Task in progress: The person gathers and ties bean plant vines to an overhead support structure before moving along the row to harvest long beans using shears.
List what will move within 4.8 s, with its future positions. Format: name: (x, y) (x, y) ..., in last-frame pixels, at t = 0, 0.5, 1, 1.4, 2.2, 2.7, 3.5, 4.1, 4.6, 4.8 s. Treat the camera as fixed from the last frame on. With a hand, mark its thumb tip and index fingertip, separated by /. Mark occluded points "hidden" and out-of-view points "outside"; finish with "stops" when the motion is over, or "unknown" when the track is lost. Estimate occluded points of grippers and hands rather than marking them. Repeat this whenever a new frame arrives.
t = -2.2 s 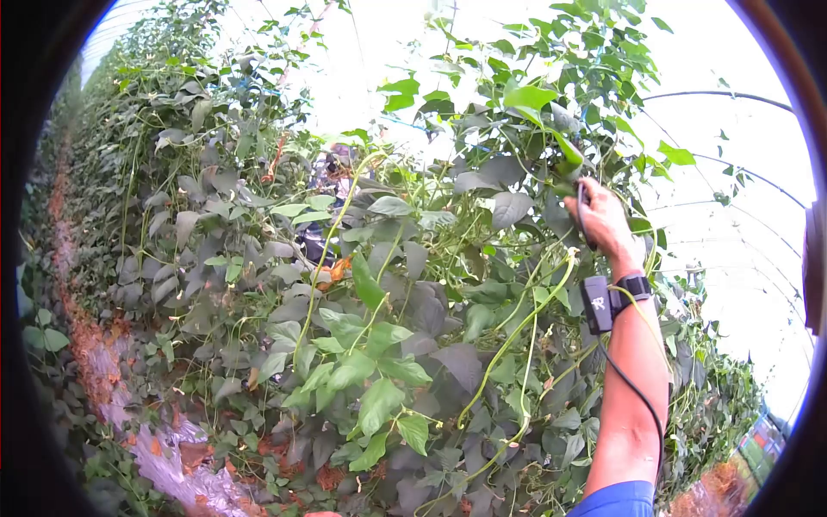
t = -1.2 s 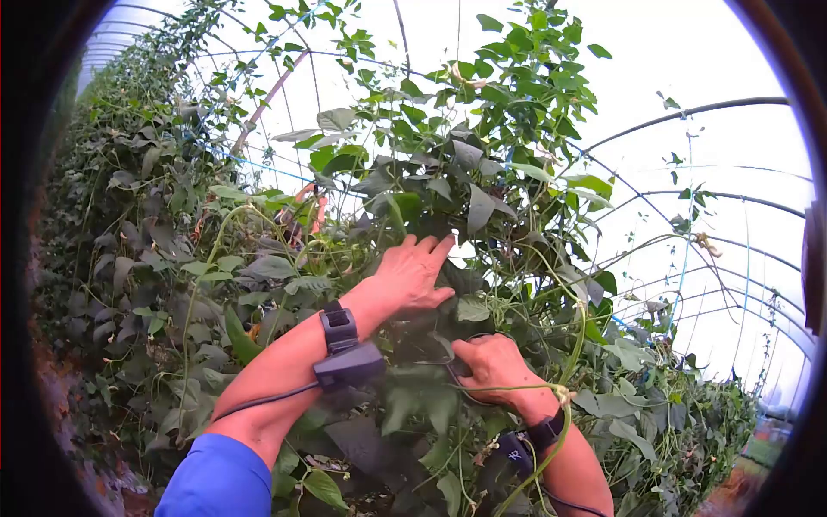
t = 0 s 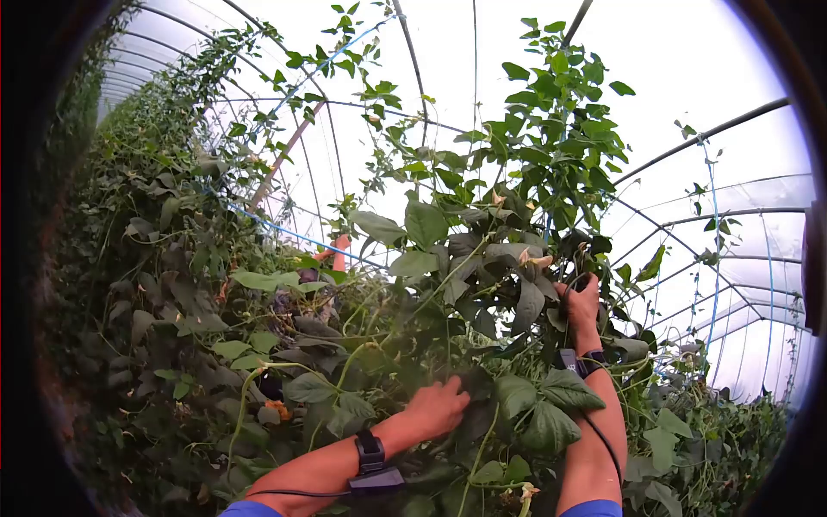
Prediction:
black shears: (566, 287) (561, 284) (562, 289) (556, 297) (551, 315) (548, 320) (549, 323) (546, 327) (551, 326) (574, 332)
leafy bunch of flowering bean vines: (485, 233) (485, 233) (485, 233) (485, 233) (536, 191) (536, 198) (533, 199) (537, 201) (534, 198) (528, 195)
left hand: (460, 415)/(458, 401) (457, 417)/(458, 403) (457, 409)/(455, 392) (516, 327)/(513, 310) (551, 224)/(522, 191) (533, 241)/(540, 236) (541, 231)/(541, 235) (545, 227)/(547, 234) stops
right hand: (556, 283)/(580, 275) (554, 287)/(578, 271) (552, 291)/(567, 278) (555, 294)/(569, 282) (553, 305)/(572, 292) (551, 310)/(569, 297) (553, 309)/(570, 299) (554, 316)/(568, 302) (555, 314)/(571, 299) (575, 308)/(592, 300)

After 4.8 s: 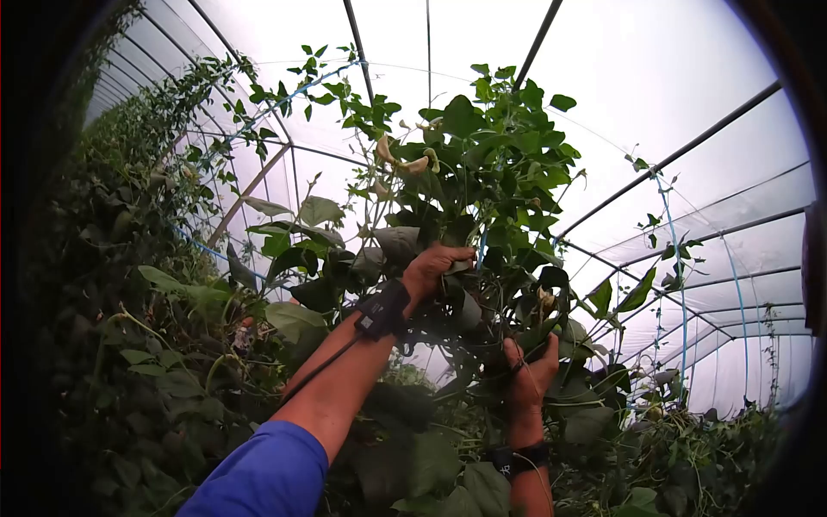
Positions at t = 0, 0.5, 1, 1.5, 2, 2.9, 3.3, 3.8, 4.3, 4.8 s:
black shears: (512, 368) (575, 235) (490, 217) hidden hidden hidden hidden hidden (473, 343) (434, 333)
leafy bunch of flowering bean vines: (452, 220) (448, 209) (452, 205) (460, 227) (440, 282) (432, 263) (437, 260) (401, 268) (321, 311) (293, 352)
left hand: (473, 249)/(474, 258) (470, 244)/(471, 238) (480, 249)/(474, 246) (482, 287)/(473, 268) (458, 373)/(468, 342) (493, 249)/(468, 248) (469, 267)/(473, 266) (423, 284)/(421, 294) (296, 360)/(306, 383) (271, 433)/(284, 445)
right hand: (510, 341)/(532, 332) (564, 225)/(582, 240) (479, 207)/(481, 214) (491, 226)/(485, 226) (504, 303)/(481, 302) (474, 321)/(471, 320) (472, 335)/(457, 343) (415, 390)/(421, 366) (446, 322)/(453, 313) (418, 322)/(413, 328)

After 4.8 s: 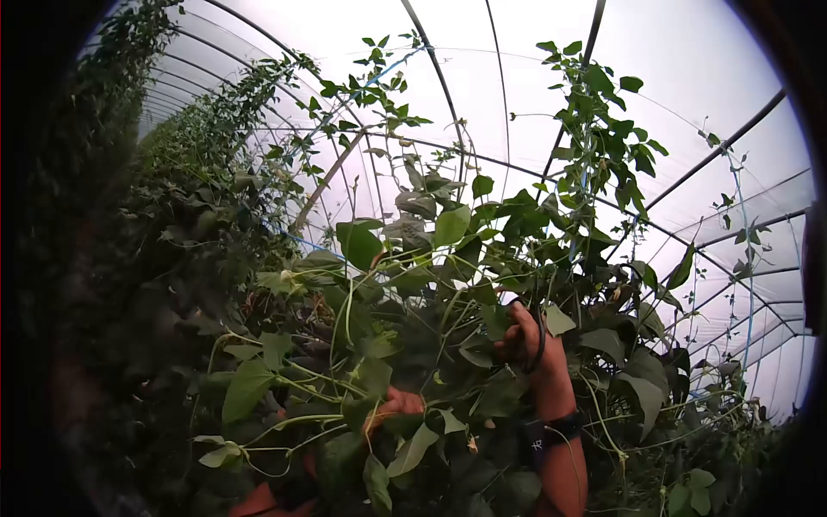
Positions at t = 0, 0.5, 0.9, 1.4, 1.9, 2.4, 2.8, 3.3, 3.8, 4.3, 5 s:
black shears: (532, 317) (458, 328) (437, 305) (430, 314) (405, 296) (443, 328) (446, 336) (438, 346) (412, 369) (256, 425) (273, 428)
leafy bunch of flowering bean vines: (401, 336) (350, 364) (348, 370) (356, 376) (363, 384) (370, 388) (339, 385) (330, 413) (335, 416) (345, 407) (362, 407)
left hand: (381, 412)/(392, 421) (396, 405)/(403, 419) (412, 424)/(414, 430) (427, 436)/(424, 435) (429, 439)/(426, 438) (364, 402)/(369, 397) (305, 395)/(301, 378) (234, 452)/(228, 402) (163, 407)/(183, 427) (151, 427)/(171, 445) (163, 431)/(181, 449)
right hand: (520, 307)/(513, 312) (444, 339)/(459, 322) (412, 308)/(449, 330) (415, 320)/(443, 349) (387, 308)/(417, 330) (425, 332)/(435, 353) (431, 338)/(428, 353) (423, 348)/(433, 367) (395, 368)/(405, 339) (272, 421)/(260, 396) (292, 422)/(287, 412)

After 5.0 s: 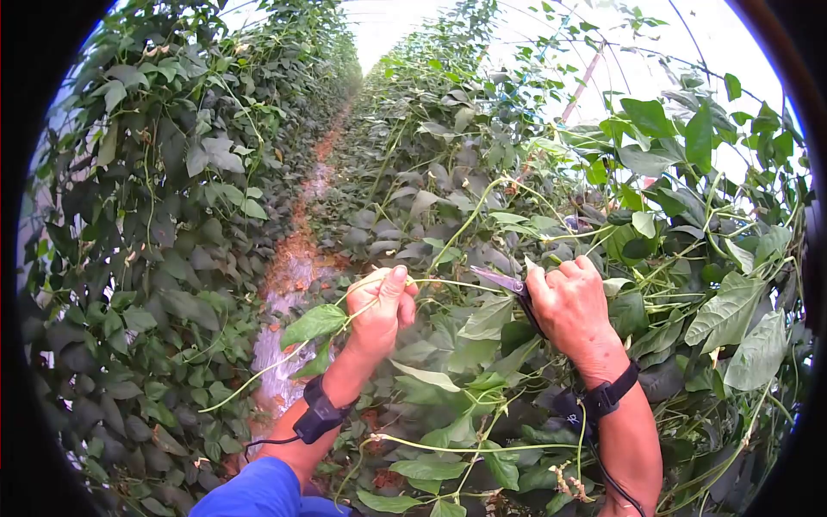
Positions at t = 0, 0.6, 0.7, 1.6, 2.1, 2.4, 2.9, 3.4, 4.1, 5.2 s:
black shears: (519, 290) (477, 345) (484, 337) (492, 347) (566, 341) (622, 351) (657, 378) (663, 396) (590, 410) (636, 467)
leafy bunch of flowering bean vines: (620, 284) (614, 280) (615, 279) (621, 285) (624, 267) (636, 287) (649, 311) (628, 305) (620, 304) (681, 165)
left hand: (398, 268)/(410, 291) (380, 263)/(391, 284) (379, 269)/(390, 291) (388, 289)/(397, 311) (391, 288)/(403, 311) (433, 344)/(459, 295) (516, 441)/(542, 406) (531, 400)/(532, 391) (529, 390)/(531, 385) outside
right hand: (541, 288)/(540, 276) (462, 356)/(480, 330) (459, 347)/(481, 327) (469, 359)/(499, 367) (543, 355)/(546, 370) (611, 367)/(580, 351) (664, 398)/(612, 362) (667, 416)/(624, 387) (574, 427)/(579, 414) (613, 490)/(610, 465)

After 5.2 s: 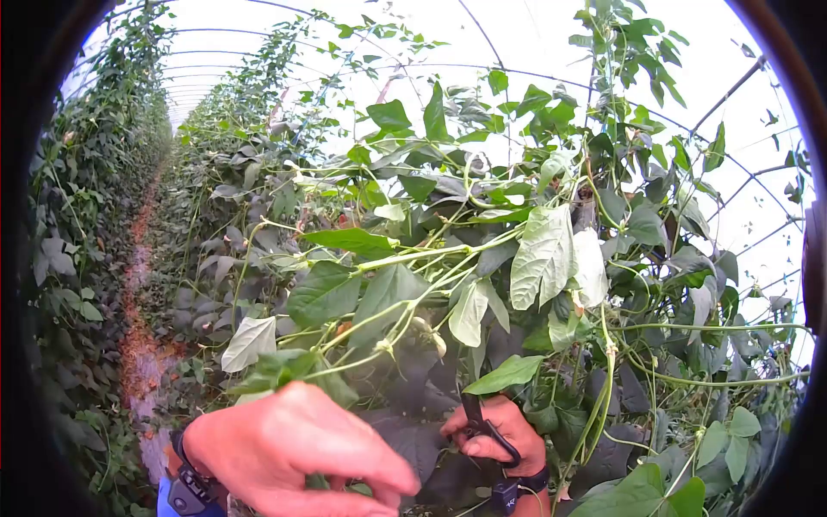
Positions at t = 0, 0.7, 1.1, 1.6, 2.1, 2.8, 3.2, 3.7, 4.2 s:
black shears: (477, 424) (698, 221) (622, 168) (629, 190) (634, 173) (641, 198) (651, 217) stops
twining bean vine shoots: (618, 78) (618, 78) (618, 78) (618, 78) (635, 44) (636, 49) (638, 38) (644, 43) (628, 33)
left hand: (390, 502)/(410, 478) (556, 293)/(569, 268) (555, 307)/(571, 273) (583, 288)/(574, 235) (621, 108)/(626, 72) (608, 119)/(596, 117) (593, 106)/(591, 106) (616, 105)/(611, 113) (604, 104)/(604, 111)
right hand: (464, 451)/(452, 433) (680, 200)/(680, 182) (602, 169)/(629, 167) (610, 185)/(611, 179) (613, 176)/(614, 167) (618, 195)/(623, 183) (623, 201)/(636, 200) (619, 205)/(635, 200) (624, 201)/(641, 194)

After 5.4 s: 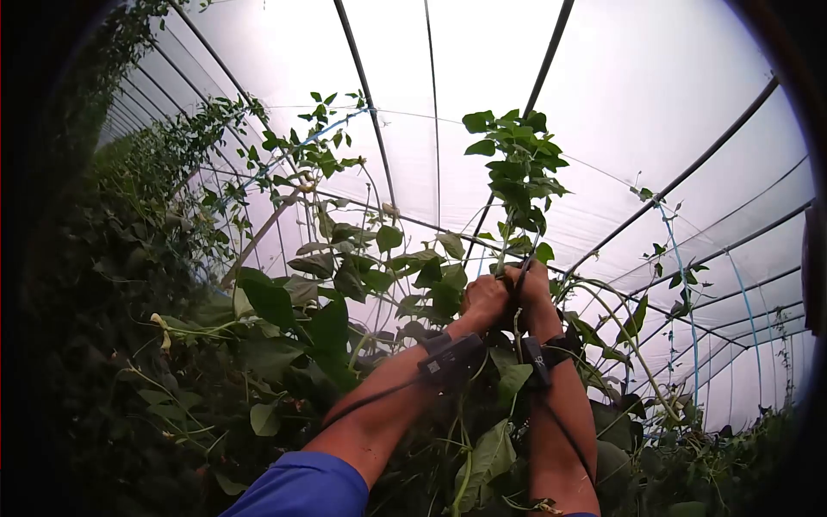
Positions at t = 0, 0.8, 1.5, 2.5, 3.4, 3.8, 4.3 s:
black shears: (523, 274) (524, 310) (619, 411) (581, 323) (510, 296) (527, 314) (576, 357)
twining bean vine shoots: (517, 200) (519, 233) (531, 294) (490, 275) (509, 262) (506, 291) (534, 329)
left hand: (502, 280)/(496, 289) (505, 339)/(497, 339) (488, 420)/(487, 412) (476, 338)/(470, 351) (479, 392)/(472, 376) (472, 396)/(466, 382) (476, 394)/(466, 385)
right hand: (506, 268)/(510, 269) (509, 301)/(513, 303) (608, 396)/(612, 394) (554, 319)/(562, 318) (500, 280)/(528, 280) (511, 305)/(514, 296) (566, 341)/(560, 346)

